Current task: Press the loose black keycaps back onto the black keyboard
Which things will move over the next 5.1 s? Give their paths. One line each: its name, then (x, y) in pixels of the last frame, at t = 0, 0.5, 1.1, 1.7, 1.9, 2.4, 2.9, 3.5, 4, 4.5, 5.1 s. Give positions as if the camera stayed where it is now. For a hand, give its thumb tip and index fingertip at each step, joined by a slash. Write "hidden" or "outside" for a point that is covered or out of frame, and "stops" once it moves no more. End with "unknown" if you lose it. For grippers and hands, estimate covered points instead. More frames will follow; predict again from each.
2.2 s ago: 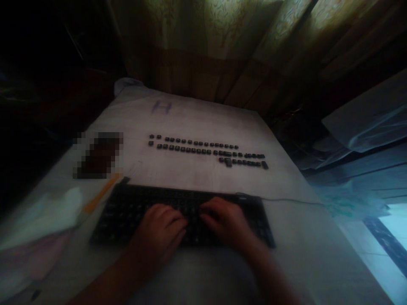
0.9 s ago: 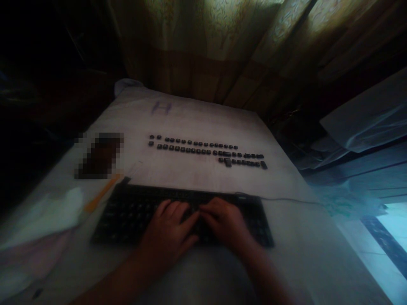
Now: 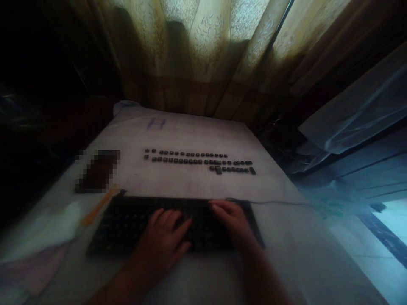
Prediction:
small black keycap: (212, 169) (212, 169) (212, 169) (211, 169) (212, 172) (212, 177) (197, 217) stops
left hand: (183, 235)/(190, 221) (182, 235)/(187, 219) (180, 234)/(186, 220) (183, 235)/(187, 219) (183, 236)/(187, 220) (185, 238)/(189, 222) (188, 243)/(194, 229) (197, 243)/(197, 223) (198, 245)/(197, 224) (197, 245)/(199, 224) (200, 242)/(197, 224)
right hand: (210, 207)/(206, 205) (212, 205)/(206, 203) (219, 175)/(212, 170) (209, 175)/(211, 167) (209, 178)/(211, 170) (211, 181)/(210, 179) (202, 219)/(198, 214) stops

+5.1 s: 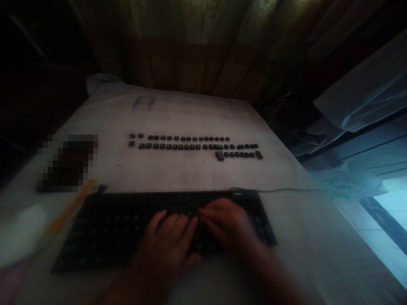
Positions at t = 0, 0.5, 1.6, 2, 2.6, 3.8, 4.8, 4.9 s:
large black Enter keycap: (219, 156) (219, 156) (219, 156) (219, 156) (216, 154) (202, 221) (189, 220) (191, 220)
left hand: (200, 247)/(196, 223) (200, 248)/(196, 223) (197, 247)/(197, 222) (193, 244)/(196, 222) (189, 240)/(194, 220) (180, 235)/(182, 216) (186, 243)/(189, 213) (187, 244)/(192, 216)
right hand: (204, 215)/(196, 214) (203, 214)/(197, 216) (211, 198)/(206, 201) (221, 163)/(223, 163) (215, 160)/(220, 160) (209, 216)/(206, 218) (195, 255)/(188, 232) (194, 259)/(188, 235)

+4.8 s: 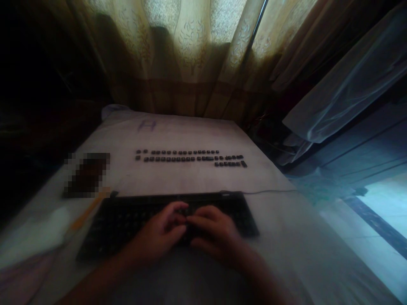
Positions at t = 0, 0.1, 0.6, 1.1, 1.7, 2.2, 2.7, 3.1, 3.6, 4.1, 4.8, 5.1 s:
large black Enter keycap: (187, 213) (189, 213) (201, 212) (200, 211) (200, 213) stops
left hand: (185, 228)/(187, 209) (186, 229)/(189, 211) (180, 223)/(188, 218) (187, 232)/(197, 220) (192, 239)/(201, 222) (193, 238)/(201, 221) (193, 237)/(201, 221) (193, 237)/(200, 221) (195, 239)/(200, 222) (194, 236)/(199, 224) (193, 235)/(195, 225) (193, 234)/(197, 227)
right hand: (192, 238)/(186, 220) (192, 241)/(186, 222) (213, 214)/(211, 203) (204, 223)/(202, 209) (204, 222)/(202, 210) (204, 221)/(201, 210) (211, 217)/(202, 210) (211, 217)/(199, 213) (213, 216)/(203, 213) (209, 219)/(203, 212) stops

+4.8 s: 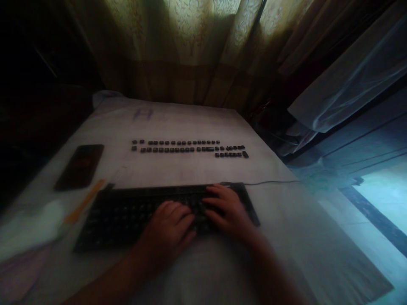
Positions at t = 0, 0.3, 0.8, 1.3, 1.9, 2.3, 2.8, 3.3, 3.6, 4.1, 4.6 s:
large black Enter keycap: (200, 206) (200, 207) (210, 184) (210, 184) (210, 184) (210, 184) (209, 182) (203, 210) (194, 221) (195, 216) (197, 217)
left hand: (192, 228)/(195, 218) (192, 227)/(197, 220) (187, 221)/(193, 217) (188, 224)/(196, 220) (187, 223)/(195, 217) (186, 224)/(196, 221) (183, 225)/(195, 220) (186, 226)/(190, 214) (189, 232)/(191, 215) (184, 222)/(188, 213) (187, 232)/(196, 208)
right hand: (208, 209)/(203, 202) (207, 210)/(202, 202) (214, 220)/(207, 215) (209, 213)/(204, 212) (210, 218)/(202, 214) (217, 206)/(209, 203) (209, 184)/(208, 180) (211, 209)/(204, 211) (204, 224)/(197, 229) (205, 217)/(199, 214) (203, 216)/(198, 215)

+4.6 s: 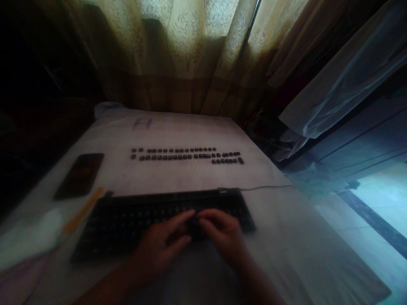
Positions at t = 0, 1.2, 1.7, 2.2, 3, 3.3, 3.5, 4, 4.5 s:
large black Enter keycap: (195, 222) (203, 208) (202, 210) stops
left hand: (184, 237)/(193, 213) (185, 235)/(192, 219) (185, 236)/(192, 222) (184, 235)/(192, 222) (186, 238)/(193, 223) (186, 238)/(194, 219) (187, 239)/(195, 220) (186, 240)/(195, 223) (192, 240)/(201, 222)
right hand: (200, 221)/(196, 220) (211, 211)/(208, 199) (206, 218)/(202, 207) (206, 217)/(201, 206) (205, 217)/(200, 206) (205, 217)/(200, 206) stops

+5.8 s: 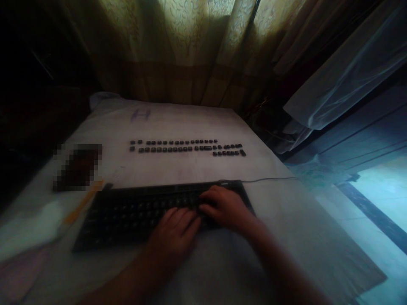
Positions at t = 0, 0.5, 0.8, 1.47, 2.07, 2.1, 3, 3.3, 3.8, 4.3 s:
left hand: (192, 232)/(200, 221) (192, 235)/(199, 228) (195, 234)/(200, 225) (194, 234)/(203, 218) (198, 236)/(204, 217) (198, 236)/(204, 217) (189, 235)/(199, 222) (192, 236)/(199, 223) (180, 236)/(188, 226) (181, 236)/(189, 218)
right hand: (202, 206)/(200, 200) (200, 205)/(200, 201) (199, 204)/(200, 203) (201, 202)/(199, 201) (201, 201)/(199, 201) (201, 201)/(199, 201) (206, 204)/(204, 205) (204, 207)/(202, 208) (212, 204)/(206, 206) (210, 217)/(201, 212)

